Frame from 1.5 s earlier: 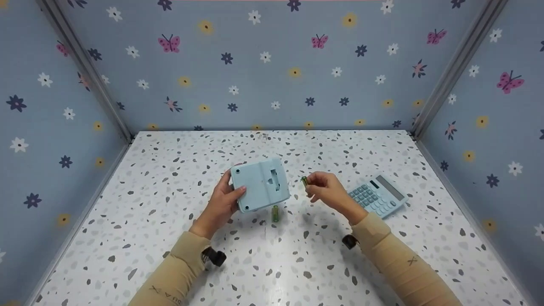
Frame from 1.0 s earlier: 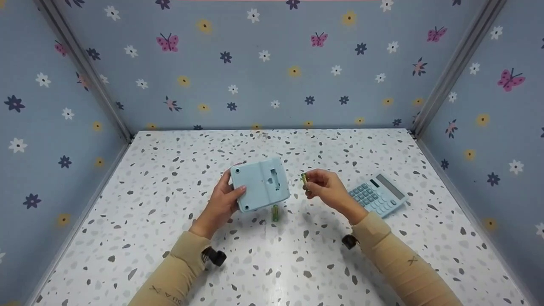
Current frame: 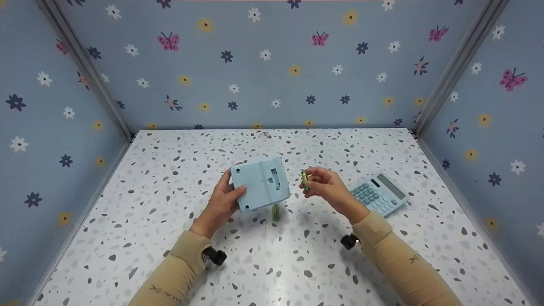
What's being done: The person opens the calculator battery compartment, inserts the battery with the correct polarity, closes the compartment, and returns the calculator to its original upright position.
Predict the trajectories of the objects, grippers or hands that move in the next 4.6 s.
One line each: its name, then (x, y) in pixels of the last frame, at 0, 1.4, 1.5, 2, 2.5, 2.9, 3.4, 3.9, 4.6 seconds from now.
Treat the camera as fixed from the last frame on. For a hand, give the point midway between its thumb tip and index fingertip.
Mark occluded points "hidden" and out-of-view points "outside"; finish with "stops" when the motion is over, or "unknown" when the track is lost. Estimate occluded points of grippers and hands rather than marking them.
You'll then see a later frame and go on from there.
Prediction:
light blue calculator: (260, 184) (267, 185) (268, 185) (269, 185) (269, 186) (270, 186) (273, 189) stops
green battery: (304, 180) (295, 176) (295, 176) (290, 178) (287, 182) (287, 183) (290, 187) stops
left hand: (238, 171) (245, 171) (246, 172) (247, 171) (248, 171) (249, 172) (254, 174) stops
right hand: (297, 175) (288, 169) (288, 170) (284, 172) (282, 174) (282, 175) (283, 176) (286, 174) (288, 166)

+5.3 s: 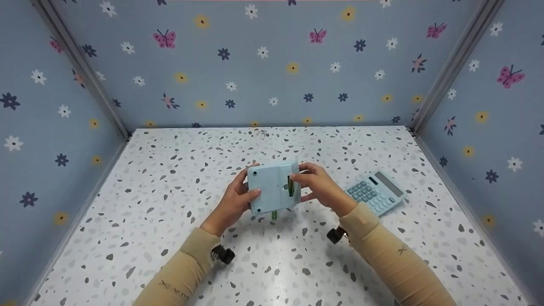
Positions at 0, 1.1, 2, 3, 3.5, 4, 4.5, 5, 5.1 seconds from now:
right hand: (286, 168) (284, 170) (294, 160) (310, 164) (313, 174) (313, 180) stops

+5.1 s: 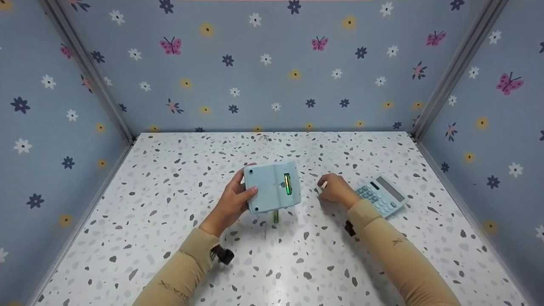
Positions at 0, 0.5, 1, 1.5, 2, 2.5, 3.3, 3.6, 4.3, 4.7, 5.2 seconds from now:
light blue battery cover: (320, 191) (319, 191) (317, 181) (316, 174) (313, 176) (307, 179) (300, 184) (299, 184) (298, 185) stops
right hand: (313, 188) (314, 187) (310, 175) (309, 168) (305, 169) (298, 176) (291, 179) (291, 178) (291, 180) (291, 181) (294, 176)

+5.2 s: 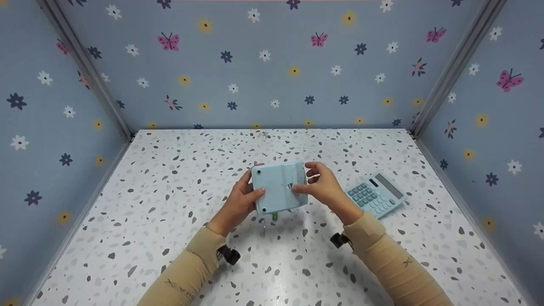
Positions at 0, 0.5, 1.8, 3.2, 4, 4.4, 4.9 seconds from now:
left hand: (258, 172) (259, 172) (266, 176) (266, 182) (267, 185) (266, 186) (259, 179)
right hand: (293, 173) (292, 176) (292, 176) (299, 168) (301, 162) (301, 164) (300, 170)

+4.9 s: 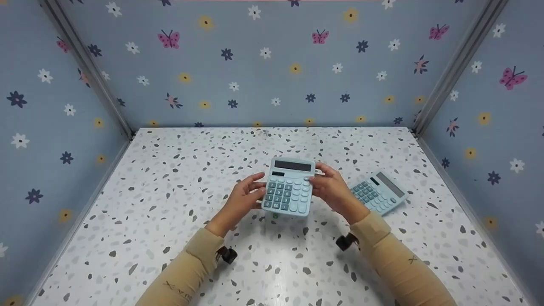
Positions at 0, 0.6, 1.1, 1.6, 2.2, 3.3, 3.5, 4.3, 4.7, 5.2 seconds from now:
light blue calculator: (289, 186) (285, 187) (281, 180) (275, 170) (268, 159) (243, 152) (238, 153) (227, 163) (226, 169) (225, 170)
left hand: (260, 177) (258, 179) (254, 172) (248, 162) (241, 152) (216, 146) (212, 148) (202, 157) (201, 160) (201, 163)
right hand: (300, 168) (296, 168) (293, 163) (289, 154) (282, 145) (279, 154) (278, 157) (280, 174) (282, 180) (285, 183)

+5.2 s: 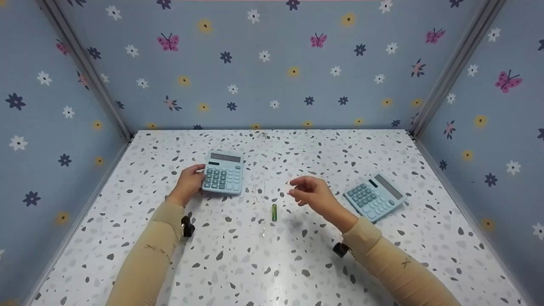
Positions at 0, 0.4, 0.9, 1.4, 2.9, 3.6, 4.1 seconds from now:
left hand: (199, 165) (204, 171) (208, 178) (208, 178) (227, 166) (253, 172) (270, 174)
right hand: (284, 185) (288, 184) (292, 184) (301, 176) (341, 162) (357, 162) (364, 166)

